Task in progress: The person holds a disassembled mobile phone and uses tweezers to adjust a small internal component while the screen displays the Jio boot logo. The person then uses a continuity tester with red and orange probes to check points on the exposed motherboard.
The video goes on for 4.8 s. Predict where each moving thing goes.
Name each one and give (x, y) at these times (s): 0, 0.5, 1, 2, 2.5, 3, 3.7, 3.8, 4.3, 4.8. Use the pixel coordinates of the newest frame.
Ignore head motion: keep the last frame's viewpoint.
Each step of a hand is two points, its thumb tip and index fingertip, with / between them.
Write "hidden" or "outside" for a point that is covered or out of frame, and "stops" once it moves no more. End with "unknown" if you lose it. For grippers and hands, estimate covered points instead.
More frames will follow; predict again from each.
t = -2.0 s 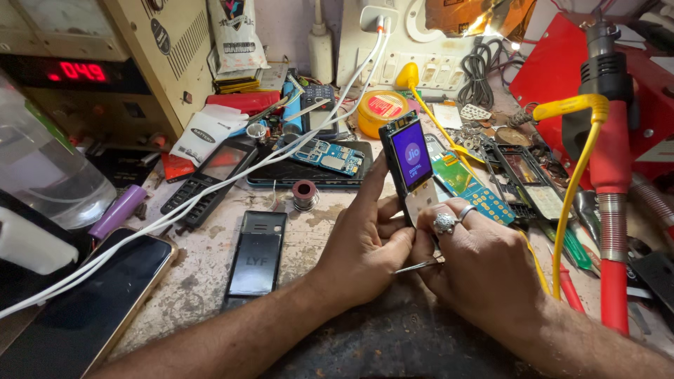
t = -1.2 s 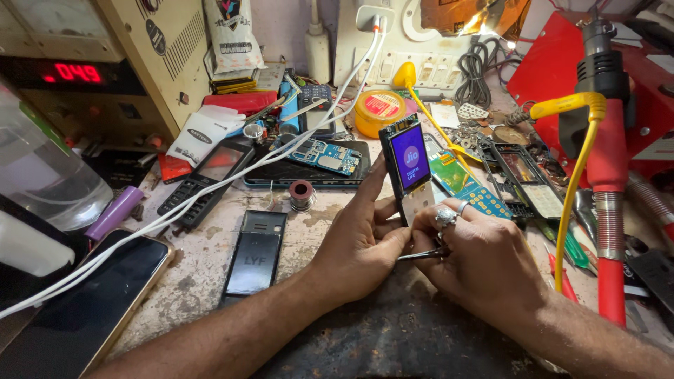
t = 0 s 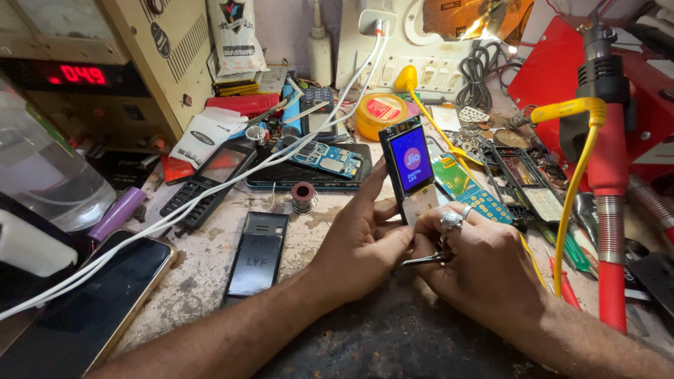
disassembled keypad phone with lit Jio screen: (414, 176) (417, 183) (413, 181) (387, 188) (377, 189) (383, 189) (378, 189) (378, 188) (376, 188) (336, 163)
black metal tweezers: (427, 260) (426, 266) (427, 270) (568, 180) (504, 191) (524, 205) (516, 204) (516, 207) (516, 209) (458, 205)
left hand: (408, 231)/(395, 150) (414, 220)/(422, 192) (413, 215)/(420, 188) (403, 215)/(398, 180) (392, 206)/(391, 180) (405, 211)/(391, 178) (409, 220)/(388, 186) (408, 220)/(386, 184) (409, 222)/(385, 174) (369, 190)/(343, 160)
right hand: (416, 249)/(424, 229) (417, 250)/(421, 229) (422, 247)/(422, 231) (541, 164)/(465, 194) (469, 210)/(463, 185) (470, 231)/(491, 189) (470, 223)/(483, 211) (471, 222)/(481, 211) (457, 227)/(474, 220) (442, 248)/(438, 204)

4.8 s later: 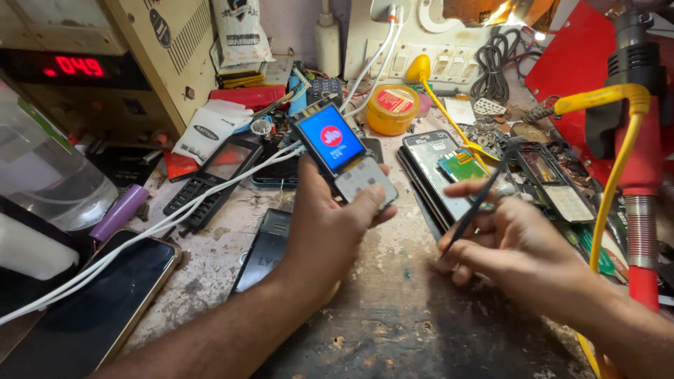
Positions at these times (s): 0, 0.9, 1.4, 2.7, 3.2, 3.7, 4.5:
disassembled keypad phone with lit Jio screen: (344, 158) (372, 184) (330, 155) (314, 150) (349, 170) (348, 165) (358, 172)
black metal tweezers: (476, 205) (419, 262) stops
opened smartphone frame with silver plate: (440, 181) (440, 181) (440, 181) (443, 214) (450, 227) (450, 227) (443, 175)
green and blue keypad circuit board: (465, 173) (465, 173) (465, 173) (458, 205) (482, 233) (482, 233) (471, 166)
left hand: (379, 186)/(351, 155) (393, 213)/(377, 168) (351, 182)/(339, 136) (331, 162)/(322, 129) (362, 191)/(356, 155) (363, 192)/(353, 152) (373, 197)/(365, 158)
right hand: (453, 246)/(449, 200) (519, 179)/(517, 161) (549, 151)/(547, 140) (428, 257)/(468, 173) (419, 142)/(430, 139) (448, 121)/(444, 114) (445, 242)/(442, 195)

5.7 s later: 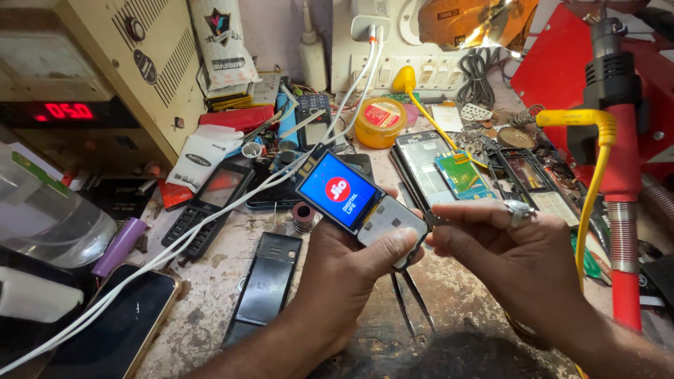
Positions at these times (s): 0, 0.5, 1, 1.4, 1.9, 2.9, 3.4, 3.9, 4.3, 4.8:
disassembled keypad phone with lit Jio screen: (360, 208) (362, 219) (362, 220) (363, 220) (361, 219) (368, 219) (369, 219) (365, 218) (361, 218) (361, 223)
left hand: (409, 235)/(394, 198) (411, 244)/(401, 202) (410, 246)/(400, 208) (414, 249)/(403, 212) (409, 249)/(396, 208) (414, 250)/(409, 221) (412, 251)/(414, 221) (409, 251)/(391, 207) (406, 248)/(390, 204) (410, 251)/(404, 216)
right hand: (444, 240)/(438, 216) (456, 242)/(447, 226) (461, 243)/(449, 229) (460, 244)/(446, 231) (453, 243)/(443, 232) (452, 252)/(442, 240) (452, 255)/(442, 242) (450, 251)/(435, 241) (442, 240)/(428, 230) (447, 247)/(438, 236)

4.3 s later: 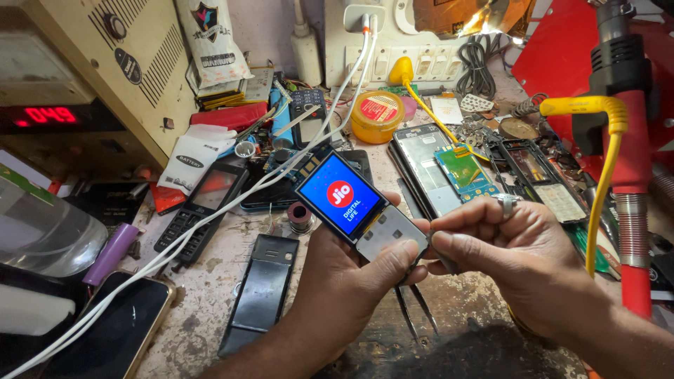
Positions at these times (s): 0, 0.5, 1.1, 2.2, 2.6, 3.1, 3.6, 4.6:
left hand: (407, 246)/(389, 201) (411, 248)/(404, 212) (411, 246)/(401, 210) (417, 255)/(405, 214) (420, 258)/(411, 219) (412, 253)/(407, 214) (410, 249)/(402, 211) (407, 240)/(402, 209)
right hand: (444, 236)/(430, 226) (449, 243)/(440, 232) (448, 240)/(435, 227) (452, 247)/(445, 238) (453, 250)/(445, 238) (456, 244)/(443, 228) (453, 241)/(441, 226) (441, 247)/(433, 229)

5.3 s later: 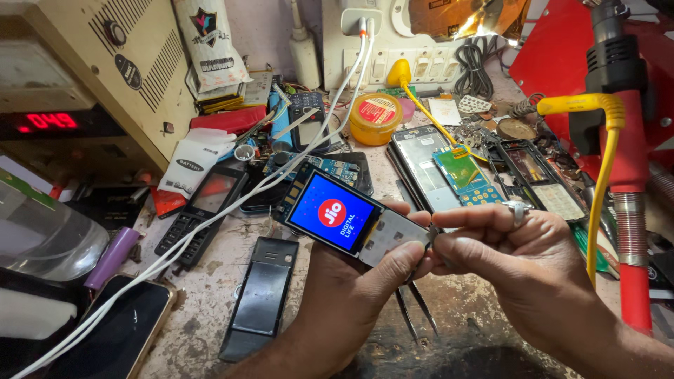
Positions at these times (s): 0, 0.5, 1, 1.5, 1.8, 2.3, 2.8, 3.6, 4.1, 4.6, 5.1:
left hand: (413, 251)/(402, 213) (404, 241)/(395, 203) (410, 247)/(399, 209) (410, 248)/(404, 213) (411, 248)/(405, 209) (410, 248)/(403, 212) (414, 246)/(404, 213) (414, 252)/(409, 215) (413, 252)/(408, 216) (405, 245)/(400, 212) (407, 245)/(399, 214)

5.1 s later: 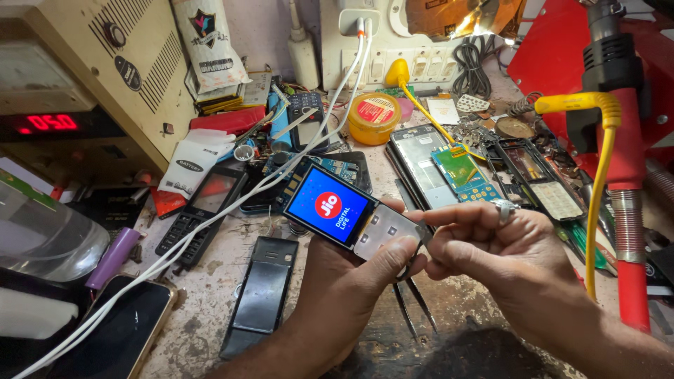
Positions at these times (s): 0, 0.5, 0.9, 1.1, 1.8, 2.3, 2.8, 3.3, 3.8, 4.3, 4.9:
left hand: (406, 243)/(398, 212) (407, 244)/(399, 210) (408, 246)/(400, 216) (409, 245)/(403, 216) (411, 244)/(403, 214) (404, 246)/(402, 211) (407, 245)/(399, 207) (409, 247)/(402, 208) (407, 244)/(403, 208) (423, 255)/(405, 211) (413, 246)/(400, 213)
right hand: (445, 247)/(427, 222) (442, 243)/(422, 222) (450, 248)/(430, 227) (453, 248)/(433, 228) (430, 259)/(421, 226) (433, 245)/(426, 214) (432, 246)/(419, 214) (445, 246)/(428, 223) (431, 252)/(424, 221) (428, 263)/(417, 224) (425, 265)/(412, 225)

